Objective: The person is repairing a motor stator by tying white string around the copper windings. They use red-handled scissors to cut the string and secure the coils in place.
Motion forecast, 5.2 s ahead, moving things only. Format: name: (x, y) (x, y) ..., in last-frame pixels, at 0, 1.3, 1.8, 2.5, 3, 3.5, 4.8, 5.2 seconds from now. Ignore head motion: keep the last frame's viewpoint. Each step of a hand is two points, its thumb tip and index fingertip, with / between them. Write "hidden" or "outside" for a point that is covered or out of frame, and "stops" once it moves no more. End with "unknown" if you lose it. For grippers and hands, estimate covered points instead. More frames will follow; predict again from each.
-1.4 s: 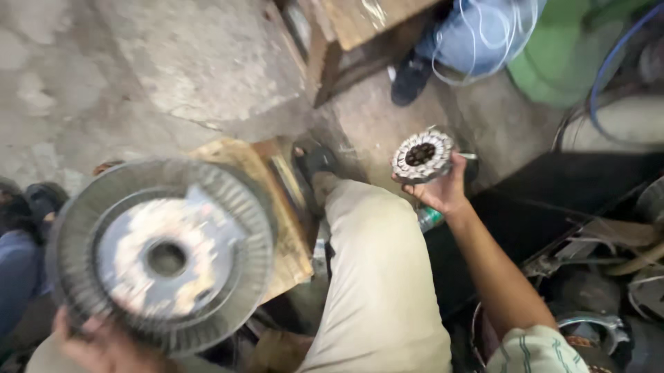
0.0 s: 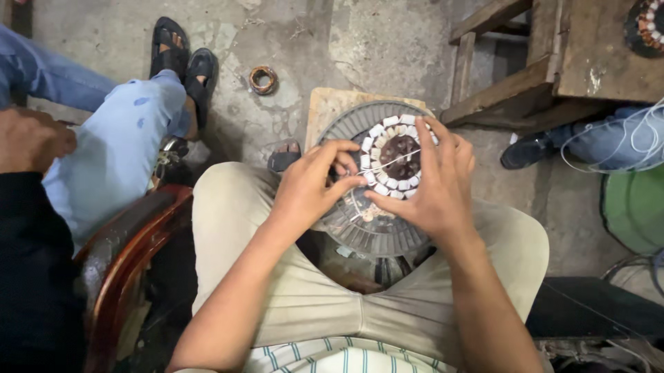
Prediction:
motor stator with white-wrapped coils: (399, 156) (364, 155) stops
red-handled scissors: (527, 219) (527, 219) (506, 193) (469, 146) (425, 96) (481, 169) (486, 156) (502, 150)
piece of white string: (386, 164) (240, 140) (250, 137) (268, 119) (323, 140) (323, 124) (310, 110) (310, 113)
left hand: (362, 181)/(353, 149) (212, 104)/(211, 104) (213, 124)/(211, 117) (226, 99)/(231, 92) (303, 132)/(314, 127) (286, 118)/(296, 106) (274, 117)/(278, 113) (276, 120)/(281, 115)
right hand: (371, 196)/(419, 119) (463, 212)/(477, 211) (464, 172)/(472, 175) (490, 157)/(477, 175) (412, 172)/(424, 127) (423, 224)/(437, 182) (445, 221)/(432, 151) (425, 195)/(442, 144)

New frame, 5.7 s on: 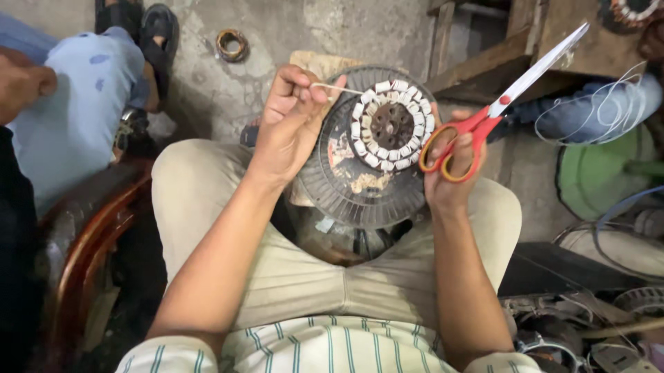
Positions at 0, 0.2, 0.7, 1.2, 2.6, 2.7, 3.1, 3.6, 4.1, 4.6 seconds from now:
motor stator with white-wrapped coils: (392, 126) (382, 137) stops
red-handled scissors: (498, 107) (497, 101) (468, 182) (411, 209) (413, 180) (411, 179) (410, 178) (411, 174) (415, 164) (413, 158)
piece of white string: (336, 88) (335, 96) (373, 116) (387, 140) (344, 145) (344, 144) (342, 139) (341, 143) (342, 144) (335, 144)
left hand: (312, 100)/(305, 87) (309, 103)/(300, 92) (325, 112)/(323, 108) (345, 145)/(343, 147) (285, 150)/(278, 141) (286, 148)/(276, 139) (287, 143)/(276, 134) (287, 149)/(276, 141) (284, 153)/(273, 145) (272, 148)/(260, 143)
right hand: (464, 138)/(454, 120) (462, 132)/(452, 114) (464, 236)/(435, 208) (449, 252)/(389, 243) (421, 208)/(391, 209) (418, 206)/(390, 209) (409, 200)/(391, 210) (413, 197)/(393, 208) (428, 188)/(397, 197) (430, 178)/(396, 190)

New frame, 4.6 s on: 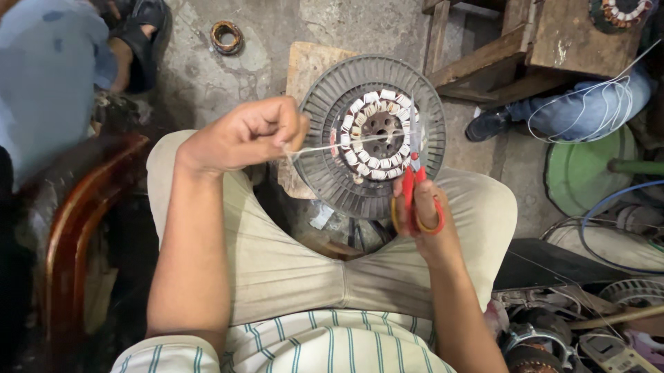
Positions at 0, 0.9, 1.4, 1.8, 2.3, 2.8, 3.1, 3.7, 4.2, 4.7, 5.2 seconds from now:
red-handled scissors: (415, 160) (429, 154) stops
piece of white string: (340, 145) (345, 88) (370, 96) (385, 87) (387, 87) (387, 87) (388, 88) (401, 97) (378, 130) (485, 123) (544, 203)
left hand: (277, 147)/(264, 142) (337, 102)/(363, 76) (363, 140)/(395, 84) (376, 156)/(410, 98) (397, 174)/(408, 99) (395, 169)/(407, 104) (390, 166)/(410, 106) (394, 140)/(415, 98) (373, 127)/(349, 117) (318, 77)/(314, 100) (384, 140)/(381, 134)
right hand: (432, 180)/(397, 191) (420, 191)/(442, 171) (400, 142)/(417, 135) (389, 141)/(392, 134) (392, 142)/(393, 132) (395, 141)/(394, 133) (396, 141)/(397, 133) (406, 139)/(410, 139) (413, 144)/(409, 146) (598, 144)/(577, 154) (545, 212)/(544, 207)

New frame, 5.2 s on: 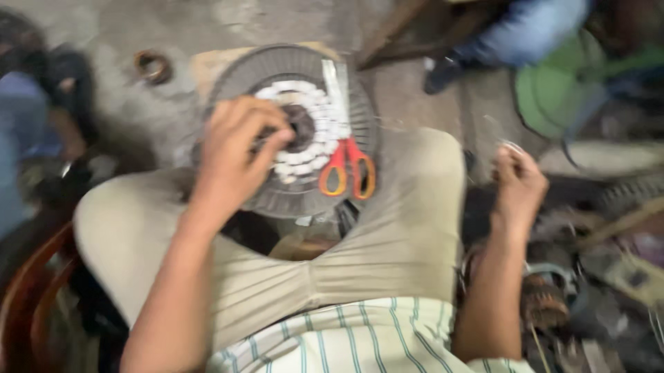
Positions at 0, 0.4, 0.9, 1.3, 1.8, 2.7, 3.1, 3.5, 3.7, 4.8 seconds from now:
motor stator with white-wrapped coils: (293, 128) (293, 128) (293, 128) (293, 128) (293, 128) (272, 138) (267, 134) (268, 132) (269, 132) (284, 127)
piece of white string: (500, 140) (459, 189) (516, 221) (498, 219) hidden hidden hidden hidden hidden hidden
left hand: (286, 136)/(280, 131) (264, 131)/(258, 139) (252, 119)/(249, 129) (272, 114)/(268, 126) (303, 130)/(294, 123) (295, 185)/(240, 94) (290, 181)/(233, 89) (293, 184)/(241, 88) (292, 184)/(245, 85) (321, 244)/(318, 221)
right hand: (503, 150)/(502, 145) (474, 203)/(470, 202) (536, 233)/(540, 232) (531, 228)/(529, 226) (499, 200)/(541, 163) (336, 130)/(332, 94) (332, 134)/(322, 104) (326, 135)/(314, 113) (328, 133)/(321, 113) (325, 142)/(328, 119)

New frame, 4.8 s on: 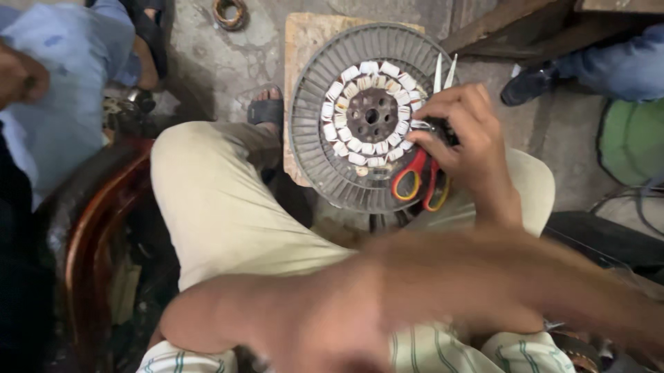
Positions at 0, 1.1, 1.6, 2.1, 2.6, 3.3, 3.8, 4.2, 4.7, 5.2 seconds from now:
motor stator with white-wrapped coils: (372, 115) (372, 115) (372, 115) (372, 115) (382, 110) (363, 103) stops
red-handled scissors: (435, 131) (435, 131) (435, 131) (435, 131) (440, 131) (427, 118) stops
left hand: (395, 249)/(401, 225) (366, 143)/(371, 116) (382, 114)/(396, 75) (296, 38)/(295, 27) (306, 49)/(294, 61) (271, 50)/(285, 52) (392, 104)/(393, 83) (383, 102)/(391, 80) (384, 101)/(391, 82) (384, 107)/(392, 87)
right hand: (409, 137)/(424, 115) (440, 115)/(454, 96) (420, 130)/(431, 125) (503, 79)/(497, 65) (434, 103)/(413, 106) (465, 69)/(466, 58) (415, 114)/(419, 108) (412, 119)/(418, 109) (425, 111)/(433, 103) (399, 114)/(403, 98)

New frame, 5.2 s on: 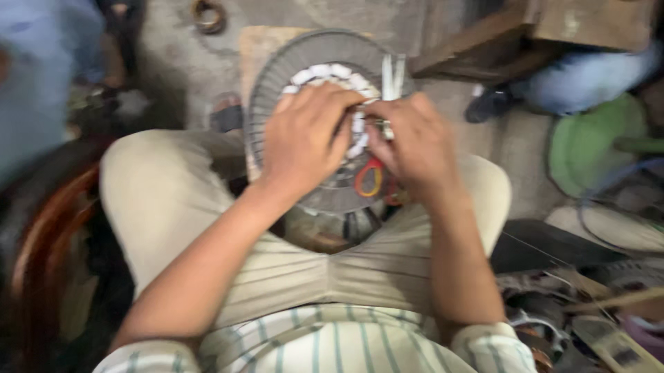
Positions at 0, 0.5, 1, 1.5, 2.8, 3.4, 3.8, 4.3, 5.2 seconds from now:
left hand: (351, 119)/(357, 100) (349, 115)/(356, 96) (349, 116)/(355, 97) (356, 117)/(361, 97) (359, 117)/(364, 100) (355, 120)/(362, 98) (355, 117)/(355, 92) (285, 125)/(276, 20) (162, 59)/(199, 0)
right hand: (365, 126)/(368, 110) (376, 128)/(383, 104) (370, 122)/(368, 104) (389, 125)/(396, 116) (380, 127)/(387, 121) (377, 125)/(384, 99) (374, 135)/(399, 91) (324, 169)/(336, 87) (339, 166)/(360, 82)

